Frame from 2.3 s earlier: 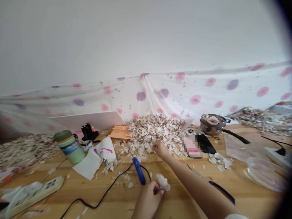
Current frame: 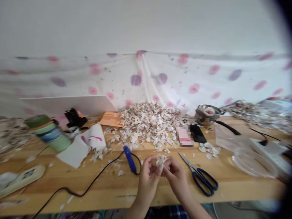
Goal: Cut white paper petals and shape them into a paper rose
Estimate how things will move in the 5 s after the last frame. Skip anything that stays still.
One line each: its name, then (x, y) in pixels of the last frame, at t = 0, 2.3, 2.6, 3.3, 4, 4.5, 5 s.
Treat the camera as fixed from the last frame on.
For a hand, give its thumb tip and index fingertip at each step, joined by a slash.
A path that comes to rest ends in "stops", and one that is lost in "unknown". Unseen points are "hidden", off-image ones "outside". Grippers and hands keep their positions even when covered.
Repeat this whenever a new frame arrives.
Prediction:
blue-handled scissors: (196, 173) (223, 170) (186, 176) (180, 178) (173, 181) stops
white paper petal piece: (161, 162) (157, 146) (158, 148) (163, 145) (165, 150) stops
left hand: (161, 164)/(155, 157) (151, 154)/(148, 146) (154, 155)/(147, 149) (160, 153)/(154, 148) (164, 159)/(159, 152) (162, 161)/(160, 154) (162, 161)/(158, 154)
right hand: (161, 163)/(164, 168) (226, 190)/(209, 180) (174, 185)/(164, 175) unknown

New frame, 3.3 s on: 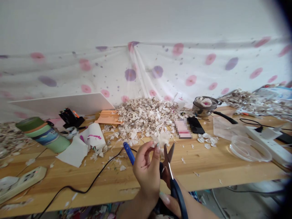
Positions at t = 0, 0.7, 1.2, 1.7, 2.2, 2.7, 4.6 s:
blue-handled scissors: (179, 170) (172, 173) (172, 174) (171, 172) (174, 167) (196, 151) (190, 148)
white paper petal piece: (161, 139) (163, 144) (162, 144) (162, 144) (162, 143) (172, 148) (171, 152)
left hand: (158, 148)/(151, 143) (162, 152)/(157, 146) (161, 155)/(158, 148) (160, 155)/(156, 148) (160, 151)/(154, 145) (167, 152)/(164, 146) (168, 152)/(165, 147)

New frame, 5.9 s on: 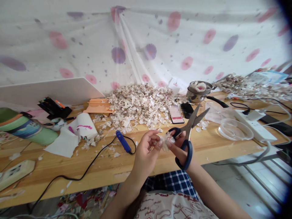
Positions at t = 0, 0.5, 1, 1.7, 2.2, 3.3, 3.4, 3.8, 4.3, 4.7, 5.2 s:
blue-handled scissors: (187, 135) (186, 136) (187, 136) (192, 134) (177, 165) stops
white paper petal piece: (166, 141) (166, 142) (167, 147) (169, 144) (159, 132) (163, 134) (162, 135) (164, 135) (163, 135) (161, 136) (161, 136)
left hand: (163, 140)/(158, 132) (163, 140)/(159, 132) (166, 144)/(163, 136) (163, 145)/(165, 142) (155, 139)/(157, 132) (159, 140)/(161, 133) (158, 140)/(160, 132) (160, 142)/(163, 134) (160, 142)/(163, 134) (160, 143)/(160, 134) (158, 143)/(157, 133)
right hand: (167, 141)/(172, 136) (166, 142)/(171, 137) (168, 147)/(171, 139) (175, 142)/(178, 136) (173, 183)/(167, 168) (173, 178)/(167, 171) (172, 178)/(167, 171) (171, 175)/(169, 172) (174, 170)/(168, 171) (176, 171)/(170, 176) (176, 172)/(173, 176)

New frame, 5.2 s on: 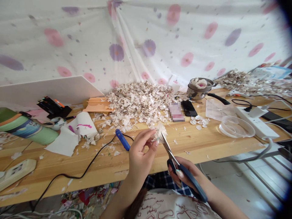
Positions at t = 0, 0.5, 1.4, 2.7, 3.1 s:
blue-handled scissors: (175, 162) (176, 163) (193, 144) (188, 137) (195, 137)
white paper petal piece: (160, 134) (160, 134) (175, 147) (173, 146) (178, 143)
left hand: (157, 141)/(157, 131) (157, 141)/(158, 131) (170, 150)/(168, 141) (171, 141)/(168, 138) (152, 133)/(155, 128)
right hand: (175, 171)/(173, 175) (174, 172)/(175, 175) (186, 156)/(181, 147) (173, 142)/(177, 140) (177, 140)/(181, 139)

